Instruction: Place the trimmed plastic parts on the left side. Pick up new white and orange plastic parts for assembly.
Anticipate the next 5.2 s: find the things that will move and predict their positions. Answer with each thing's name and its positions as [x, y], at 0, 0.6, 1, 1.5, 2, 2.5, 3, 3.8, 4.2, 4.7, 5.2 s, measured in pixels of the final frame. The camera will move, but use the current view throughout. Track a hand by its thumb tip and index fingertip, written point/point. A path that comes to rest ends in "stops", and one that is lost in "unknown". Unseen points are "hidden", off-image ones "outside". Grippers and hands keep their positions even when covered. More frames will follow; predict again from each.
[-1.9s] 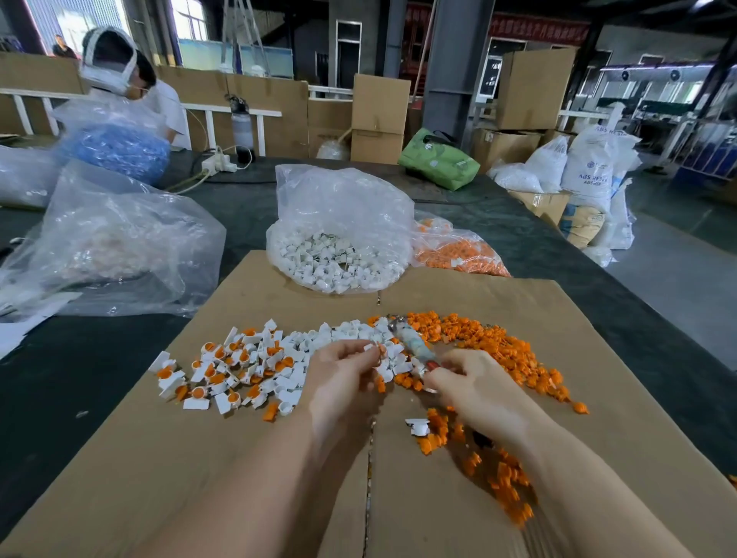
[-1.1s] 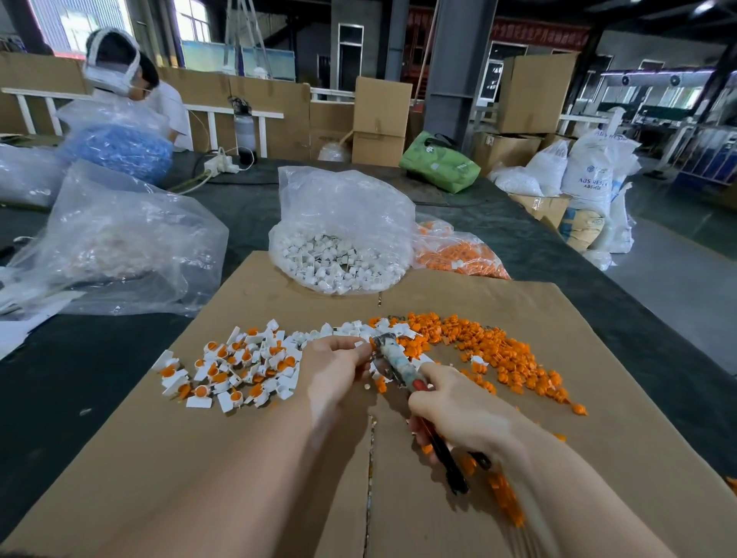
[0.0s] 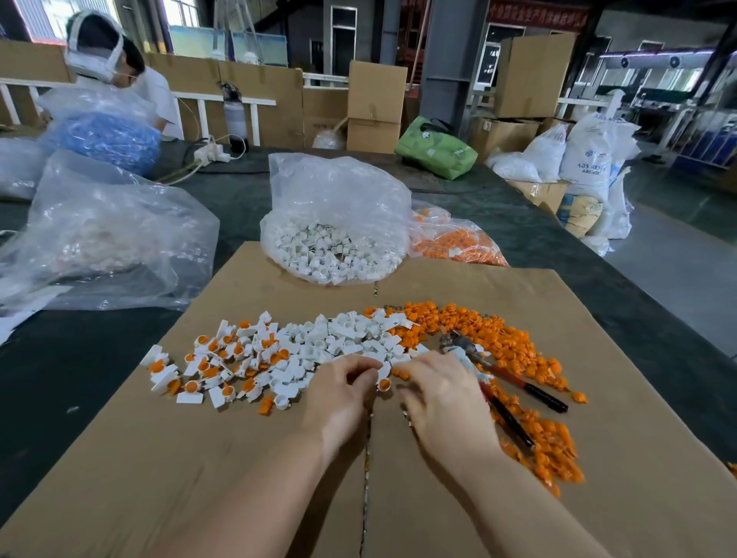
white plastic part with orange insert: [383, 379] [381, 383] [380, 384] [303, 334] hidden hidden hidden hidden hidden hidden hidden
left hand: [375, 367]/[387, 365] [398, 390]/[397, 367] [396, 392]/[396, 372] [308, 331]/[307, 330] [326, 337]/[331, 327] [396, 378]/[395, 370] [387, 370]/[393, 351] [379, 363]/[387, 363] [384, 374]/[384, 373] stops
right hand: [402, 389]/[397, 367] [397, 396]/[391, 385] [395, 393]/[389, 392] [431, 392]/[425, 382] [417, 397]/[414, 379] [403, 388]/[407, 385] [413, 396]/[408, 397] [397, 382]/[404, 389] [397, 388]/[406, 400] [388, 394]/[396, 392] [393, 388]/[390, 368]

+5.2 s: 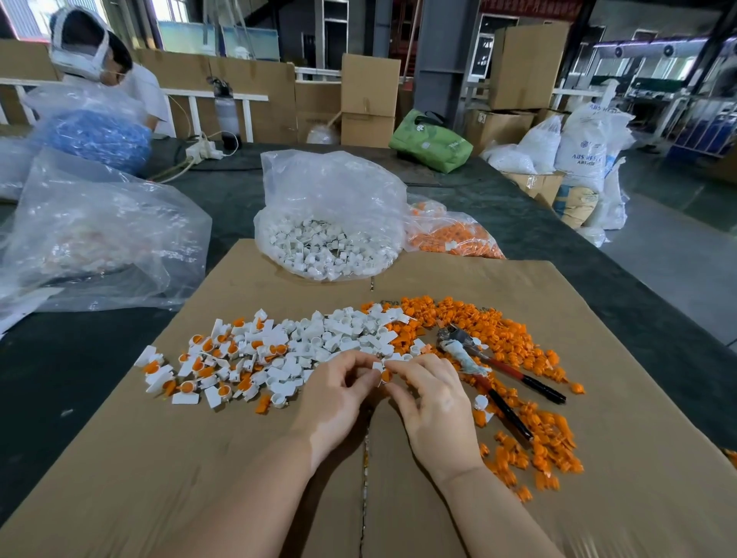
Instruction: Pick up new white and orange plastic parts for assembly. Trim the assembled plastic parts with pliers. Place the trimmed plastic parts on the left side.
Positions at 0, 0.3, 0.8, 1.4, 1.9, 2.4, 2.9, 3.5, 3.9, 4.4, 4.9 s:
pliers with red and black handles: [486, 372] [486, 372] [481, 369] [421, 355] [417, 367] [419, 374] [489, 368] [483, 371] stops
white plastic part with orange insert: [381, 370] [380, 365] [378, 361] [365, 331] [364, 329] [365, 336] [372, 362] [380, 369] [382, 373] [384, 376] [387, 380]
left hand: [378, 367]/[386, 364] [383, 367]/[379, 364] [381, 361]/[377, 361] [368, 335]/[369, 340] [364, 332]/[362, 334] [369, 340]/[370, 342] [363, 352]/[371, 343] [375, 358]/[384, 356] [393, 386]/[393, 352] [390, 382]/[392, 355] [389, 383]/[396, 358]
right hand: [391, 383]/[387, 363] [393, 387]/[396, 359] [473, 369]/[491, 358] [408, 363]/[415, 385] [403, 374]/[407, 387] [404, 373]/[420, 382] [464, 363]/[498, 362] [397, 380]/[388, 367] [391, 383]/[389, 381] [389, 386]/[392, 388] [394, 390]/[402, 396]

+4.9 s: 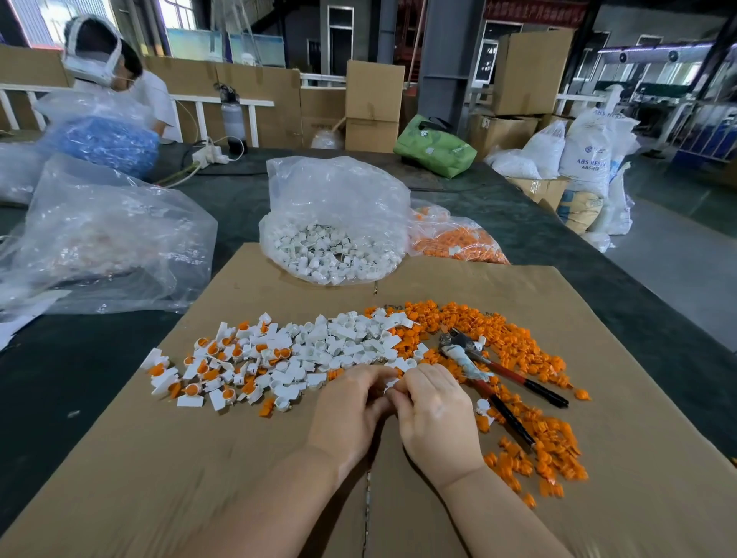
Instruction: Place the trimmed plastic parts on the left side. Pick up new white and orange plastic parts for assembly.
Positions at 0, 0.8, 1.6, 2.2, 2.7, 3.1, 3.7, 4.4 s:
white plastic part with orange insert: [390, 384] [387, 379] [390, 382] [387, 377] [278, 330] [347, 346] [280, 337] hidden
left hand: [392, 388]/[399, 362] [390, 385]/[393, 357] [392, 389]/[399, 365] [390, 383]/[393, 353] [279, 330]/[285, 320] [348, 360]/[348, 332] [287, 341]/[286, 331] [368, 346]/[369, 328]
right hand: [397, 395]/[406, 400] [401, 384]/[398, 380] [397, 392]/[398, 393] [418, 381]/[406, 371] [419, 389]/[408, 383] [416, 393]/[406, 384] [405, 404]/[394, 380] [412, 405]/[412, 396]

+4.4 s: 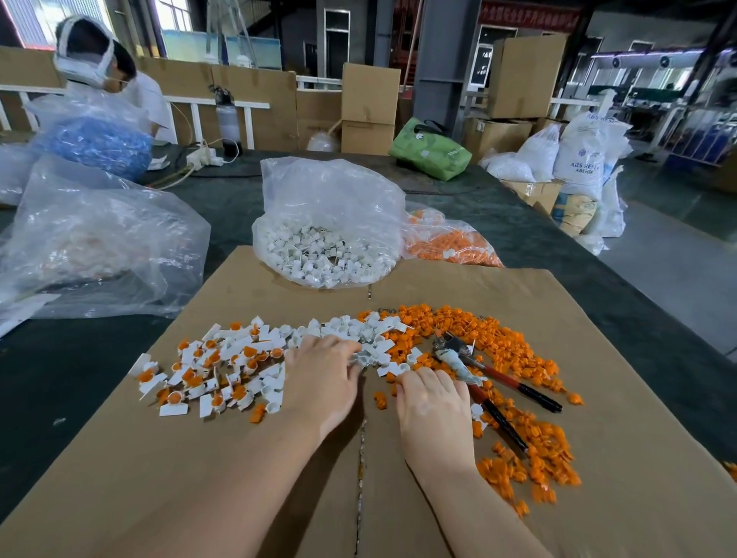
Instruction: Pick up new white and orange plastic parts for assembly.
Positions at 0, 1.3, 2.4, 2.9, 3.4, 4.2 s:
left hand: [361, 350]/[363, 332] [385, 381]/[389, 372] [377, 384]/[382, 384] [373, 378]/[382, 371] [374, 378]/[381, 374] [378, 375]/[378, 370]
right hand: [406, 410]/[405, 401] [400, 391]/[403, 395] [387, 400]/[396, 409] [386, 394]/[379, 373] stops

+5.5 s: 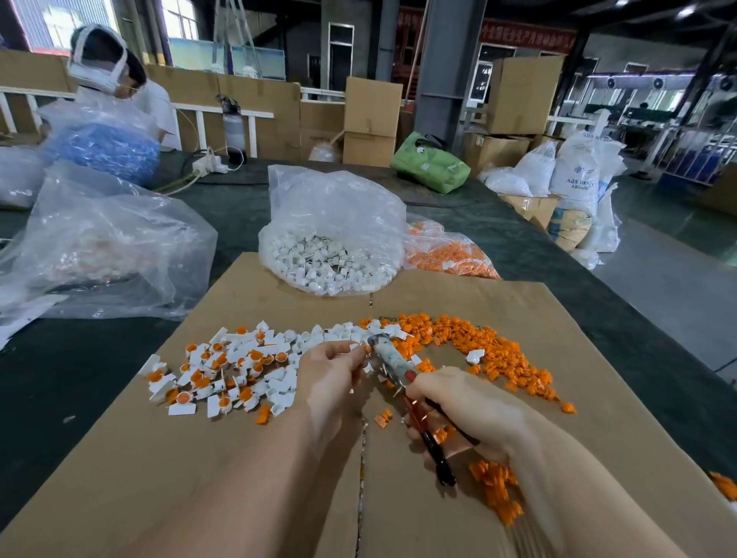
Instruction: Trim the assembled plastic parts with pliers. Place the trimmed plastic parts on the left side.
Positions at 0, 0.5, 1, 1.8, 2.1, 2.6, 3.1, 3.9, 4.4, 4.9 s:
pliers with red and black handles: [412, 381] [412, 391] [431, 392] [480, 387] stops
white plastic part with orange insert: [359, 347] [360, 351] [353, 362] [378, 380] [377, 387] [380, 392] [376, 385] [281, 343] hidden hidden
left hand: [360, 349]/[362, 348] [360, 353]/[362, 352] [352, 360]/[351, 356] [373, 373]/[381, 375] [386, 402]/[389, 371] [388, 399]/[390, 375] [383, 394]/[387, 370] [276, 345]/[285, 335] [351, 364]/[354, 361] [358, 361]/[365, 336]
right hand: [406, 396]/[413, 413] [413, 418]/[415, 410] [417, 412]/[428, 391] [386, 399]/[379, 391] [385, 395]/[383, 395] [386, 402]/[389, 404] [400, 392]/[394, 387] [400, 413]/[391, 406] [379, 426]/[383, 416] [385, 397]/[394, 397]

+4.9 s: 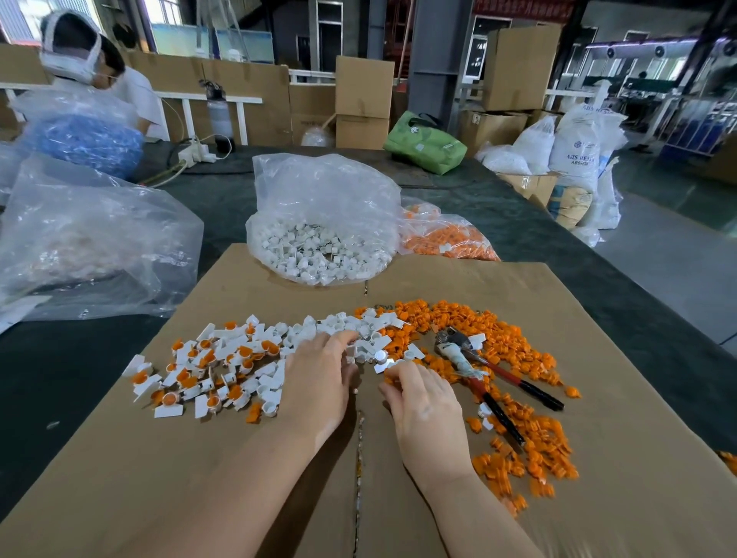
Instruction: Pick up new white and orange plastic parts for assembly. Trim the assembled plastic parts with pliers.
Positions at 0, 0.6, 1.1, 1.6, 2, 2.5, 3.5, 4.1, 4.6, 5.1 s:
pliers with red and black handles: [480, 374] [480, 374] [480, 374] [480, 374] [480, 374] [480, 374] [474, 371] [472, 362] [418, 370] [412, 382]
white plastic part with orange insert: hidden [371, 377] [374, 374] [374, 375] [371, 377] [372, 378] [371, 378] [368, 374] [356, 337] [351, 341]
left hand: [352, 353]/[359, 326] [375, 371]/[375, 356] [374, 377]/[373, 376] [374, 377]/[378, 374] [371, 382]/[380, 367] [371, 379]/[378, 366] [376, 374]/[376, 369] [374, 372]/[375, 367] [358, 333]/[359, 331] [353, 342]/[355, 338]
right hand: [382, 390]/[390, 390] [405, 378]/[395, 364] [388, 385]/[394, 392] [383, 387]/[387, 392] [384, 387]/[373, 364] [384, 387]/[374, 365] [466, 370]/[498, 351] [467, 364]/[494, 362] [411, 388]/[424, 403] [411, 401]/[418, 400]

